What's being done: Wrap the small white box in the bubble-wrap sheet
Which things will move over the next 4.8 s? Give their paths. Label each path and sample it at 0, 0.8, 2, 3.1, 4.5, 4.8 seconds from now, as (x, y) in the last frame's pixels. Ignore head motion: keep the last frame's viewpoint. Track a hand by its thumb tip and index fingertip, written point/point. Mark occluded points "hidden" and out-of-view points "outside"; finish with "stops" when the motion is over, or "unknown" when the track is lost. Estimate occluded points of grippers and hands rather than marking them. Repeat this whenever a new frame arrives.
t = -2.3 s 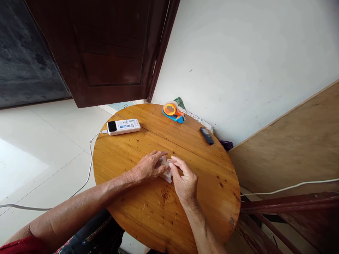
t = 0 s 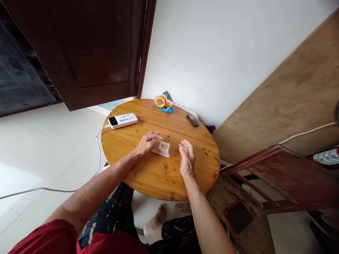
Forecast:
small white box with red logo: (164, 147) (162, 145) (163, 147) (164, 148) (165, 154) (162, 158)
left hand: (159, 141)/(161, 140) (157, 140)/(159, 134) (159, 144)/(160, 134) (159, 146)/(162, 137) (169, 151)/(165, 132) (165, 139)/(166, 138)
right hand: (179, 147)/(181, 140) (181, 145)/(180, 143) (174, 140)/(173, 137) (170, 137)/(169, 140) (173, 134)/(173, 131) (176, 133)/(178, 131)

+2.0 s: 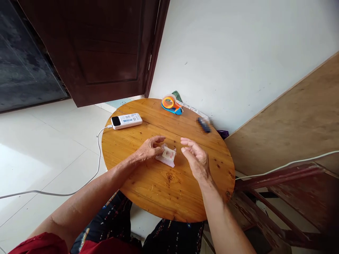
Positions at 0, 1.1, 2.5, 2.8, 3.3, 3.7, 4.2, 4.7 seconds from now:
small white box with red logo: (168, 154) (168, 155) (169, 163) (165, 166) (166, 168) (165, 159) (168, 158) (168, 158)
pinkish bubble-wrap sheet: (167, 155) (171, 151) (186, 151) (184, 154) (192, 157) (190, 148) (186, 148) (175, 149)
left hand: (163, 150)/(165, 138) (163, 152)/(168, 142) (174, 161)/(171, 137) (170, 146)/(172, 144) (168, 142)/(174, 142) (167, 143)/(164, 134) (159, 137)/(156, 140) (151, 132)/(150, 127)
right hand: (181, 148)/(180, 144) (176, 144)/(174, 147) (180, 141)/(181, 136) (184, 139)/(186, 137) (177, 141)/(178, 149) (188, 138)/(185, 142) (189, 137)/(187, 141) (187, 140)/(186, 139)

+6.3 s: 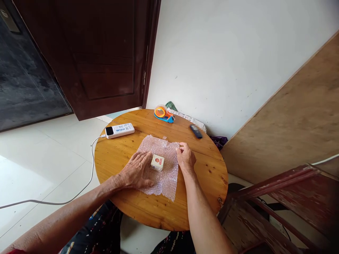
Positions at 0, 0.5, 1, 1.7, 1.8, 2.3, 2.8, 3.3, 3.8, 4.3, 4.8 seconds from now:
small white box with red logo: (157, 163) (157, 161) (196, 164) (197, 165) (197, 165) (197, 165) (197, 165) (196, 164) (153, 159) (152, 161) (152, 162)
pinkish bubble-wrap sheet: (158, 168) (148, 167) (148, 167) (148, 167) (148, 167) (148, 167) (148, 167) (148, 167) (148, 167) (148, 167) (141, 164)
left hand: (153, 185)/(153, 154) (156, 188)/(153, 153) (155, 188)/(154, 155) (150, 185)/(153, 160) (148, 186)/(152, 162) (159, 209)/(163, 184) (168, 226)/(168, 198) (165, 228)/(170, 194) (166, 227)/(172, 193) (170, 228)/(173, 194) (139, 192)/(148, 186)
right hand: (178, 149)/(178, 144) (160, 167)/(157, 153) (194, 167)/(198, 155) (162, 157)/(162, 149) (162, 157)/(162, 149) (170, 155)/(167, 150) (173, 156)/(168, 149) (193, 163)/(199, 153) (157, 164)/(157, 152) (155, 167)/(156, 156) (155, 168)/(157, 154)

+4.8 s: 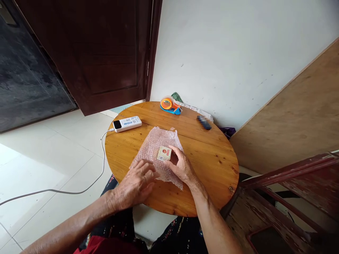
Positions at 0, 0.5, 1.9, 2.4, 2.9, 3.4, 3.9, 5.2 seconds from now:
pinkish bubble-wrap sheet: (159, 157) (163, 157) (168, 150) (171, 147) (169, 145) (168, 148) (165, 144) (171, 147)
left hand: (153, 183)/(161, 177) (153, 173)/(156, 175) (154, 164)/(157, 167) (160, 146)/(161, 147) (164, 149)/(163, 149) (165, 153)/(163, 153) (157, 144)/(157, 142) (164, 149)/(163, 149)
right hand: (165, 160)/(167, 146) (183, 147)/(176, 142) (189, 144)/(178, 143) (172, 151)/(174, 146) (173, 151)/(175, 154) (180, 153)/(181, 154) (164, 161)/(162, 158) (165, 159)/(162, 147)

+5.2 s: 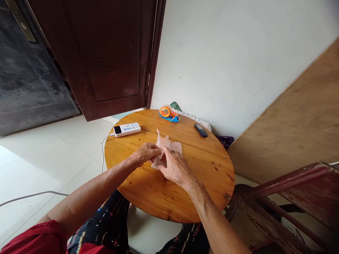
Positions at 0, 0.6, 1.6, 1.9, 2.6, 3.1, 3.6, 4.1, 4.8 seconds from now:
pinkish bubble-wrap sheet: (166, 150) (171, 156) (166, 151) (166, 153) (166, 154) (166, 154) (167, 153) (169, 152) (165, 166)
left hand: (161, 154)/(160, 154) (163, 160)/(163, 162) (167, 162)/(165, 163) (162, 162)/(165, 150) (162, 165)/(166, 150) (163, 166)/(167, 160) (162, 167)/(170, 159) (162, 166)/(166, 159) (164, 163)/(162, 160)
right hand: (161, 164)/(159, 152) (182, 167)/(187, 160) (166, 154)/(169, 148) (168, 161)/(168, 149) (176, 157)/(174, 148) (176, 157)/(178, 152) (164, 152)/(168, 151) (165, 153)/(166, 152) (165, 172)/(165, 163)

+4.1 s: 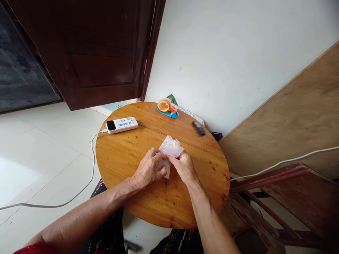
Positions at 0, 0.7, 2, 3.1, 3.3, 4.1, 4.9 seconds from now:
pinkish bubble-wrap sheet: (169, 152) (165, 168) (163, 164) (162, 162) (162, 163) (161, 161) (161, 160)
right hand: (166, 154)/(166, 152) (165, 174)/(165, 165) (168, 160)/(164, 159) (167, 154)/(161, 156) (168, 156)/(160, 155) (166, 167)/(161, 158) (166, 168)/(163, 161)

